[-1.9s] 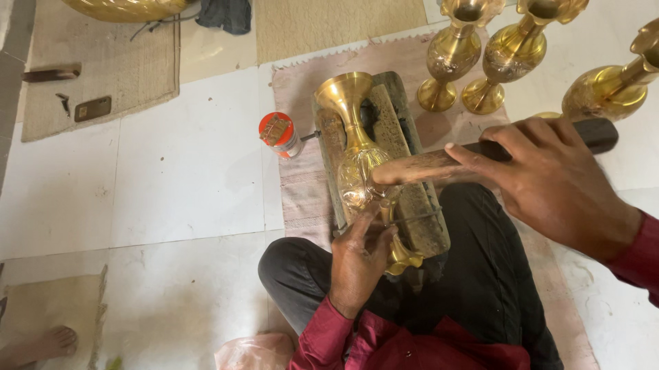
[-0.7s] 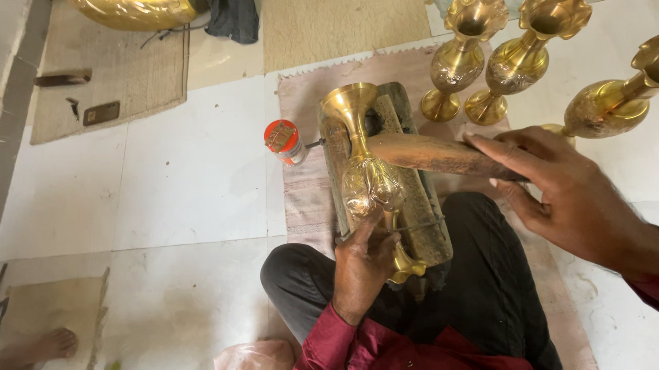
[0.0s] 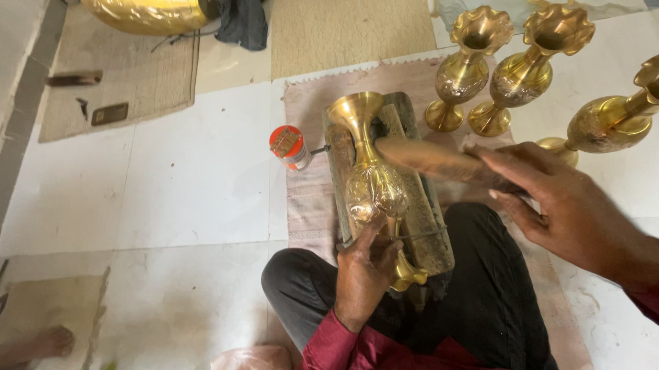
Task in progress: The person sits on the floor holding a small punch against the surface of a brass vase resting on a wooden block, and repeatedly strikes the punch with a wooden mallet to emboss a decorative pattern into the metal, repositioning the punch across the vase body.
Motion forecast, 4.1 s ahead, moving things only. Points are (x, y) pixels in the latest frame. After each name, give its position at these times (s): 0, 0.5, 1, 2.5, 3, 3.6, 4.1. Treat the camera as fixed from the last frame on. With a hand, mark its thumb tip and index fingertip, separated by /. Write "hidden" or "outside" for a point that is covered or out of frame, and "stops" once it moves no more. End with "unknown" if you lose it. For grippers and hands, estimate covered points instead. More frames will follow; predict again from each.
wooden mallet stick: (474, 171) (473, 163) (476, 173) (465, 230) (512, 226) (500, 230) (481, 233)
small metal punch: (375, 205) (374, 204) (374, 202) (435, 228) (436, 229) (433, 228) (413, 231)
left hand: (398, 246)/(385, 214) (397, 246)/(384, 214) (396, 246)/(384, 213) (421, 247)/(439, 217) (421, 242)/(438, 219) (421, 243)/(438, 216) (404, 251)/(422, 223)
right hand: (496, 203)/(475, 150) (499, 201)/(481, 147) (502, 205)/(476, 161) (479, 261)/(473, 221) (516, 259)/(518, 226) (515, 263)/(510, 221) (497, 257)/(472, 219)

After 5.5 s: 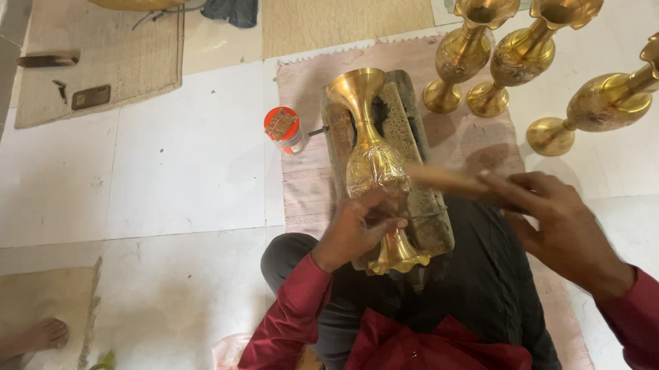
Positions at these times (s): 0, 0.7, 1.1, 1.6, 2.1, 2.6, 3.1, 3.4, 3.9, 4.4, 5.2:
wooden mallet stick: (486, 191) (505, 161) (497, 179) (509, 167) (504, 179) (497, 184) (490, 186) (476, 179) (485, 142) (479, 159) (485, 161)
small metal punch: (401, 205) (416, 200) (417, 200) (416, 201) (416, 202) (415, 202) (412, 204) (395, 206) stops
left hand: (403, 225)/(405, 194) (411, 224)/(416, 187) (411, 223)/(418, 189) (411, 225)/(419, 190) (407, 225)/(416, 190) (407, 223)/(419, 190) (408, 224)/(417, 189) (390, 229)/(392, 196) stops
right hand: (505, 217)/(483, 173) (511, 198)/(510, 149) (518, 208)/(505, 163) (507, 203)/(507, 164) (508, 208)/(505, 168) (509, 207)/(504, 171) (510, 211)/(497, 169) (494, 206)/(482, 161) (501, 182)/(495, 131) (504, 190)/(477, 148) (506, 183)/(471, 149)

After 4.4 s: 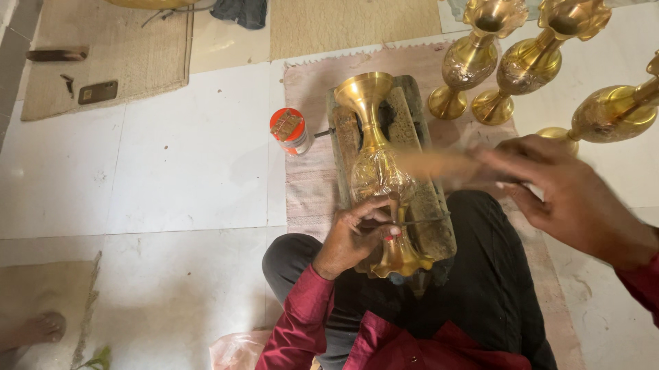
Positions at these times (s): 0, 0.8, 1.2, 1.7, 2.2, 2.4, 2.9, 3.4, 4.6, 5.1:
wooden mallet stick: (484, 166) (490, 168) (496, 170) (493, 171) (490, 170) (499, 175) (469, 166) (462, 164) (449, 144) (455, 146)
small metal punch: (394, 209) (393, 209) (392, 211) (393, 211) (394, 210) (391, 211) (375, 210) stops
left hand: (394, 232)/(395, 199) (391, 232)/(393, 201) (389, 233)/(393, 204) (389, 233)/(393, 202) (389, 232)/(395, 204) (387, 230)/(390, 204) (384, 230)/(376, 208) stops
right hand: (507, 197)/(482, 155) (510, 191)/(476, 156) (516, 191)/(475, 163) (513, 192)/(484, 162) (506, 196)/(494, 149) (522, 199)/(482, 167) (492, 192)/(455, 155) (483, 191)/(429, 165) (475, 182)/(451, 130) (476, 184)/(460, 130)

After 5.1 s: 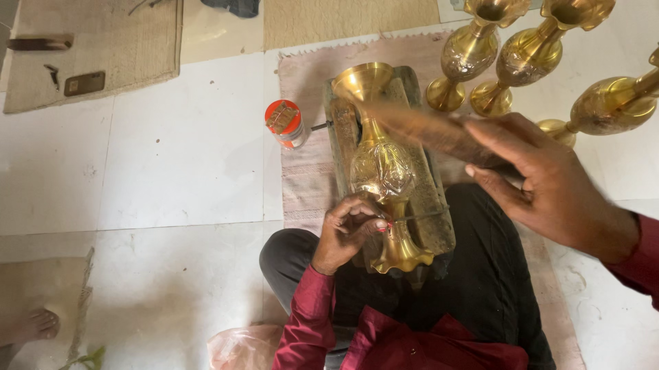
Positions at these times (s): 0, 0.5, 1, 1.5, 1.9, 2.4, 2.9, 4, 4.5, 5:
wooden mallet stick: (456, 139) (469, 176) (465, 187) (470, 188) (502, 159) (497, 170) (501, 173) (504, 174) (509, 171) (499, 164)
small metal punch: (372, 205) (384, 199) (410, 192) (416, 194) (414, 193) (415, 190) (412, 193) (405, 197) (401, 197) (397, 198)
left hand: (380, 227)/(373, 201) (391, 217)/(384, 190) (406, 215)/(405, 183) (409, 216)/(412, 187) (407, 213)/(412, 184) (408, 212)/(411, 182) (406, 213)/(412, 182) (401, 218)/(406, 187) (397, 218)/(400, 188) (392, 218)/(397, 192)
right hand: (476, 178)/(461, 123) (478, 206)/(470, 160) (474, 218)/(468, 172) (485, 214)/(476, 172) (507, 199)/(517, 146) (514, 197)/(499, 152) (516, 201)/(498, 159) (527, 198)/(499, 159) (530, 190)/(499, 155) (521, 192)/(503, 152)

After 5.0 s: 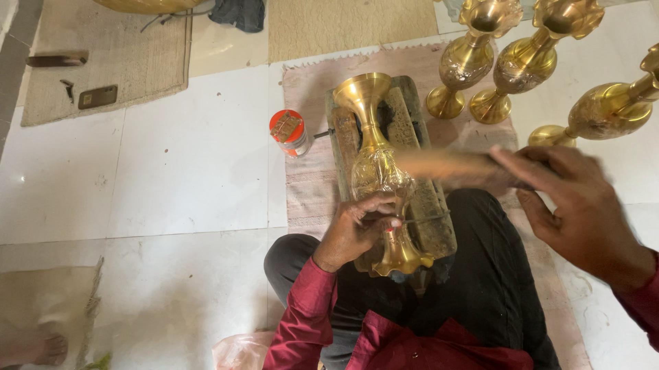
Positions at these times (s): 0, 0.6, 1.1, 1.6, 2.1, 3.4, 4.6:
wooden mallet stick: (497, 169) (498, 173) (489, 167) (472, 160) (458, 156) (475, 180) (492, 182)
small metal punch: (398, 203) (393, 208) (389, 206) (384, 206) (381, 209) (380, 206) (409, 202)
left hand: (393, 223)/(398, 198) (383, 225)/(394, 200) (384, 224)/(391, 200) (382, 226)/(386, 205) (381, 228)/(381, 219) (391, 227)/(384, 203) (408, 227)/(409, 196)
right hand: (520, 195)/(500, 156) (523, 193)/(481, 163) (511, 189)/(480, 157) (492, 191)/(473, 140) (485, 191)/(467, 136) (495, 211)/(471, 162) (506, 205)/(487, 161)

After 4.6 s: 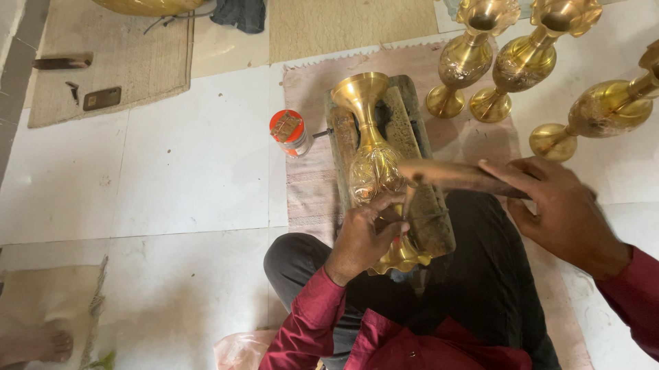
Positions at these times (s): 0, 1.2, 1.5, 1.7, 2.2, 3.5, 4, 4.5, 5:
wooden mallet stick: (491, 181) (486, 181) (488, 172) (483, 165) (495, 164) (496, 168) (502, 171) (504, 171) (491, 167)
right hand: (505, 203)/(485, 160) (510, 209)/(485, 165) (506, 198)/(487, 155) (509, 196)/(490, 148) (512, 198)/(500, 152) (522, 197)/(499, 157) (521, 190)/(503, 155) (523, 188)/(496, 156) (515, 190)/(493, 151)

